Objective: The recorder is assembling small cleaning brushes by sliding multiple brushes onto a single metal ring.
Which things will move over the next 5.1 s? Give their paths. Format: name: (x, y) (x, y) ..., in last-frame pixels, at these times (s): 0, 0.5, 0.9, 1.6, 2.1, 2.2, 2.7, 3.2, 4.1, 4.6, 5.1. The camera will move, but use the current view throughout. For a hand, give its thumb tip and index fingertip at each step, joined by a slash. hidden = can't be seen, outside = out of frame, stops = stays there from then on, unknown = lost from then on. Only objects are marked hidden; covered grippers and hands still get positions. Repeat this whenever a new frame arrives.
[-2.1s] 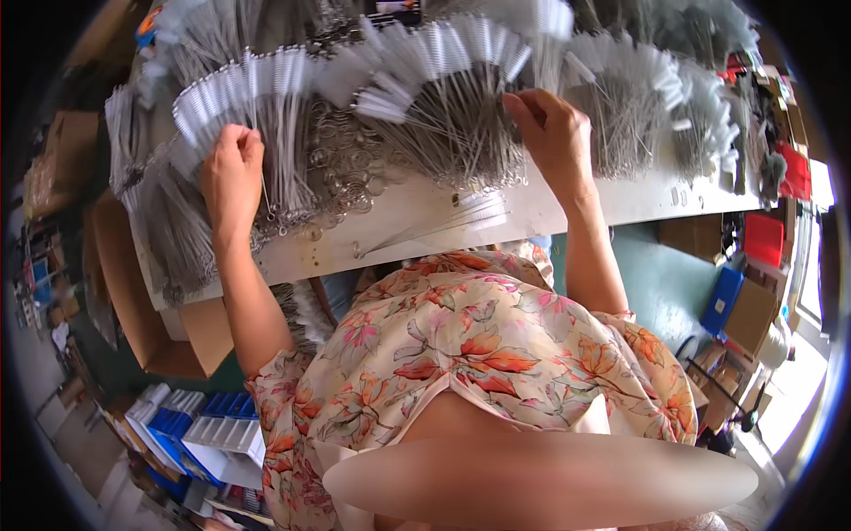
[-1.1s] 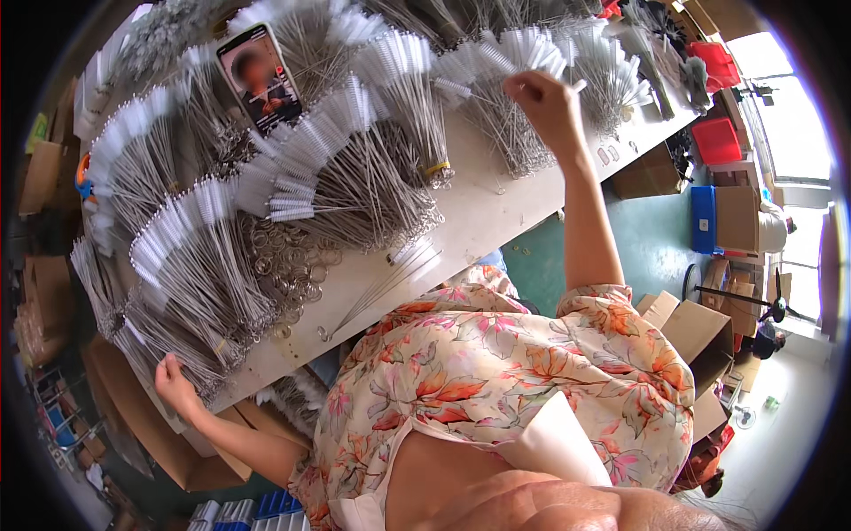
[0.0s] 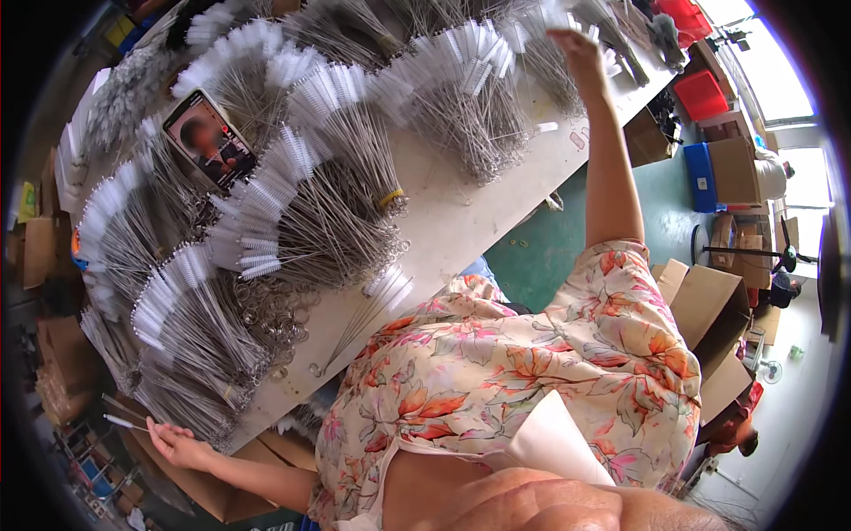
set of wire brushes on a metal ring: (367, 316) (367, 316) (367, 316) (367, 316) (367, 316) (367, 316) (367, 316) (367, 316) (367, 316) (306, 359) (307, 359)
bunch of thin white wire brushes: (130, 423) (135, 392) (139, 385) (153, 378) (163, 388) (157, 381) (267, 176) (323, 337) (519, 205) (363, 308) (322, 360)
left hand: (153, 427)/(146, 421) (159, 401)/(161, 385) (166, 398)/(169, 383) (182, 393)/(185, 378) (189, 404)/(191, 389) (180, 397)/(184, 380) (308, 239)/(281, 208) (309, 291)/(288, 286) (302, 359)/(284, 353) (288, 364)/(283, 355) (283, 371)/(286, 363)
right hand: (548, 35)/(548, 31) (546, 19)/(546, 18) (511, 53)/(518, 55) (533, 74)/(529, 76) (543, 36)/(552, 36) (562, 16)/(565, 17) (265, 228)/(252, 246) (278, 202)/(264, 226) (457, 235)/(451, 231) (325, 363)/(321, 360) (320, 362)/(322, 361)

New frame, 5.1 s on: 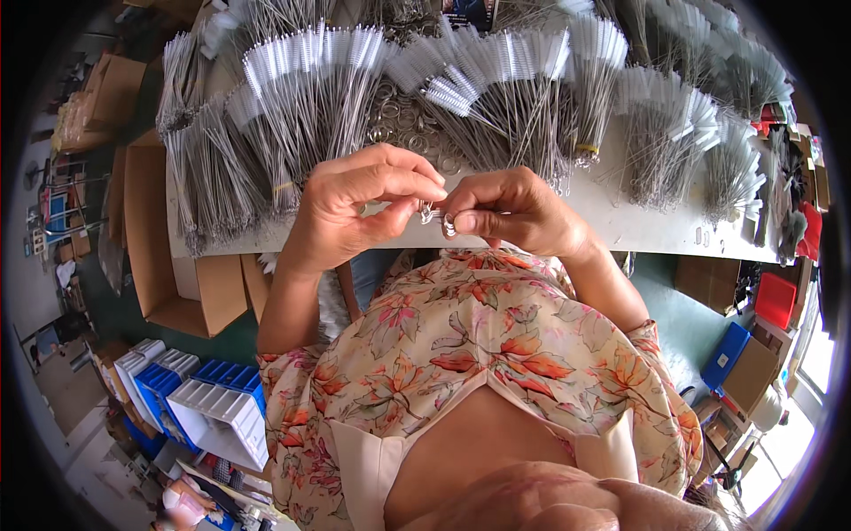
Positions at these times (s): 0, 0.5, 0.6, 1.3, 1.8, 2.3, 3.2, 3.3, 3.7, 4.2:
set of wire brushes on a metal ring: (427, 212) (429, 208) (431, 204) (408, 187) (409, 158) (387, 194) (281, 275) (291, 261) hidden hidden
bunch of thin white wire brushes: (455, 223) (453, 216) (455, 212) (444, 190) (427, 160) (390, 204) (279, 277) (291, 262) hidden hidden
left hand: (408, 202)/(431, 196) (417, 199)/(438, 184) (421, 198)/(444, 180) (380, 147)/(403, 100) (390, 128)/(381, 101) (362, 179)/(370, 169) (335, 256)/(333, 258) (340, 242)/(337, 242) (253, 269)/(252, 262) (230, 20)/(226, 34)
right hand: (455, 223)/(448, 225) (459, 210)/(449, 221) (459, 207)/(450, 219) (439, 173)/(429, 160) (454, 154)/(443, 143) (415, 183)/(401, 173) (415, 230)/(411, 226) (421, 233)/(418, 229) (418, 225)/(416, 221) (560, 53)/(550, 43)

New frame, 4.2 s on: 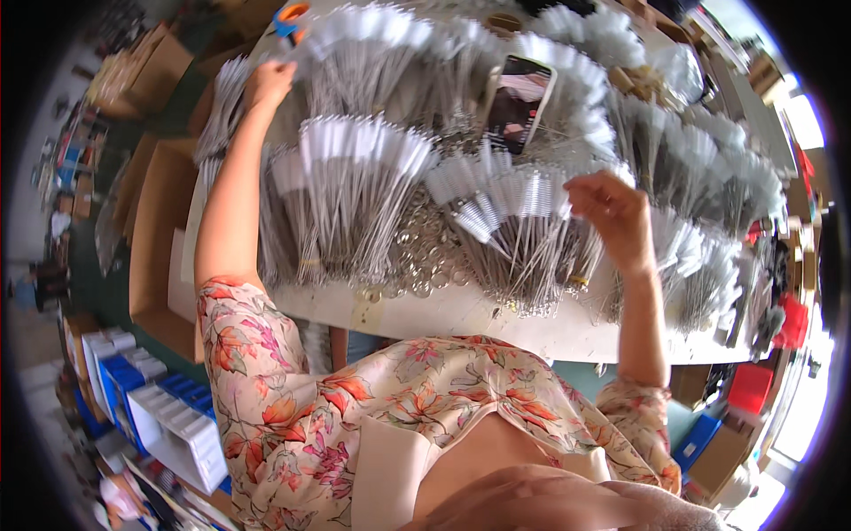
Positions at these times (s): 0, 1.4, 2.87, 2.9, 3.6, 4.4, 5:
bunch of large white wire brushes: hidden (398, 25) (397, 264) (405, 273) (498, 340) (571, 347) (500, 339)
left hand: (294, 65)/(287, 76) (402, 50)/(398, 54) (478, 245)/(470, 234) (473, 247)/(463, 239) (501, 390)/(514, 353) (440, 274)/(437, 270) (468, 308)/(467, 303)
right hand: (573, 197)/(567, 186) (616, 98)/(619, 96) (507, 258)/(495, 228) (517, 240)/(500, 217) (504, 364)/(498, 364) (524, 332)/(523, 328) (483, 341)/(478, 333)

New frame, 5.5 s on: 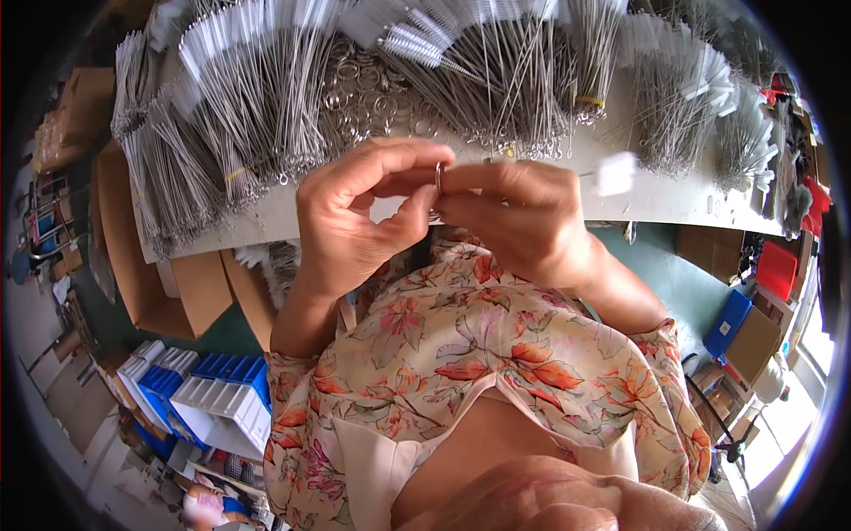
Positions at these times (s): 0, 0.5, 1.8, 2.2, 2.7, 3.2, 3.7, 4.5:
bunch of large white wire brushes: (572, 177) (450, 167) (476, 186) stops
metal ring: (439, 179) (429, 160) (373, 194) stops
bunch of thin white wire brushes: hidden hidden hidden hidden hidden (87, 189) (126, 174) (589, 205)
left hand: (432, 186)/(441, 149) (416, 173)/(419, 136) (180, 59)/(182, 60) (163, 179)/(157, 188) (155, 183)/(158, 185) (111, 208)/(109, 191) (140, 197)/(154, 182) (565, 169)/(583, 139)
right hand: (468, 224)/(451, 206) (443, 164)/(435, 166) outside (704, 91)/(699, 87) (685, 108)/(688, 108) (796, 145)/(789, 128) (750, 143)/(752, 144) (568, 238)/(574, 161)

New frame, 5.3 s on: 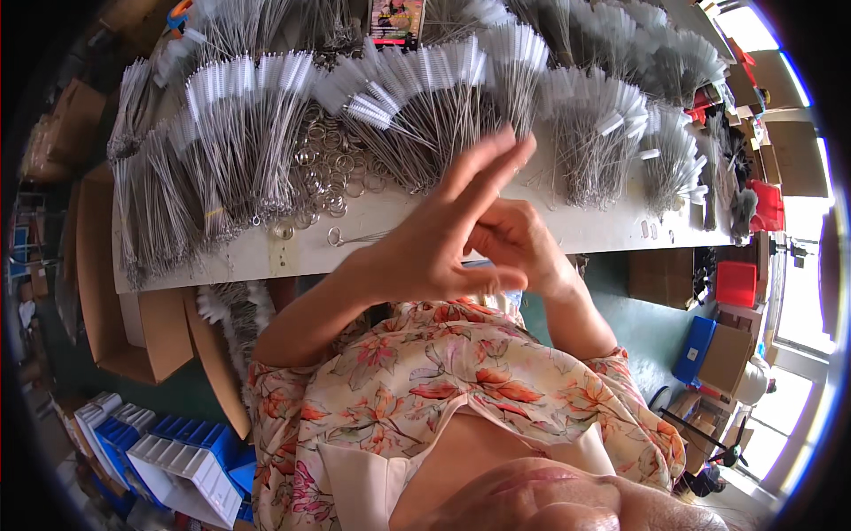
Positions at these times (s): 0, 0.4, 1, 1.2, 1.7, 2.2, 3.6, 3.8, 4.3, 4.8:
bunch of large white wire brushes: (370, 238) (370, 238) (367, 239) (365, 242) (408, 253) (410, 249) (267, 332) (230, 364) (220, 303) hidden
metal ring: (335, 236) (335, 236) (345, 231) (353, 234) (385, 225) (378, 209) (250, 272) (233, 335) hidden hidden
bunch of thin white wire brushes: (479, 260) (470, 246) (462, 232) (466, 233) (422, 234) (412, 244) (270, 323) (232, 359) (220, 302) hidden
left hand: (523, 289)/(532, 147) (460, 271)/(458, 249) (345, 236)/(338, 235) (342, 235)/(354, 223) (372, 233)/(376, 194) (362, 213)/(380, 182) (210, 305)/(232, 289) (215, 333)/(228, 334) (257, 287)/(247, 281) (125, 336)/(125, 330)
right hand: (468, 231)/(456, 230) (494, 262)/(488, 263) (380, 256)/(374, 251) (389, 252)/(383, 246) (426, 227)/(409, 230) (398, 230)/(397, 214) (276, 294)/(271, 278) (317, 264)/(310, 254) (388, 222)/(383, 212) (483, 22)/(439, 13)

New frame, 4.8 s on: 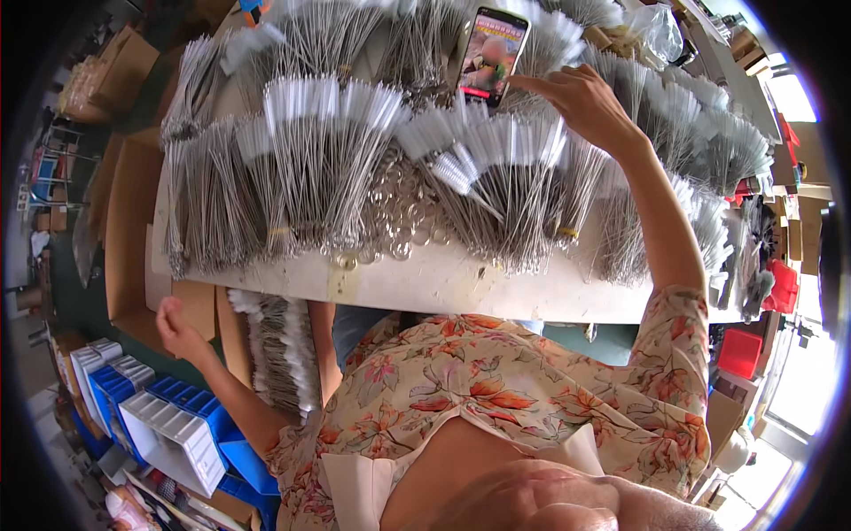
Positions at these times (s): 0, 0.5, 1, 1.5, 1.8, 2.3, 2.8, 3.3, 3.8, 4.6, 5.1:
bunch of large white wire brushes: hidden hidden hidden (249, 46) (227, 68) (223, 33) (183, 112) (191, 170) (388, 120) (575, 180) (501, 176)
left hand: (169, 305)/(169, 298) (369, 28)/(365, 23) (396, 26)/(388, 28) (256, 55)/(246, 69) (229, 76)/(227, 82) (209, 55)/(220, 41) (188, 140)/(207, 122) (201, 202)/(220, 189) (402, 172)/(423, 165) (551, 223)/(552, 218) (519, 217)/(518, 214)
right hand: (555, 94)/(517, 79) (564, 26)/(553, 7) (532, 40)/(539, 43) (539, 44)/(545, 43) (587, 11)/(584, 14) (601, 87)/(604, 85) (668, 67)/(664, 67) (673, 111)/(679, 114) (679, 98)/(656, 92) (575, 215)/(542, 186) (522, 230)/(516, 210)

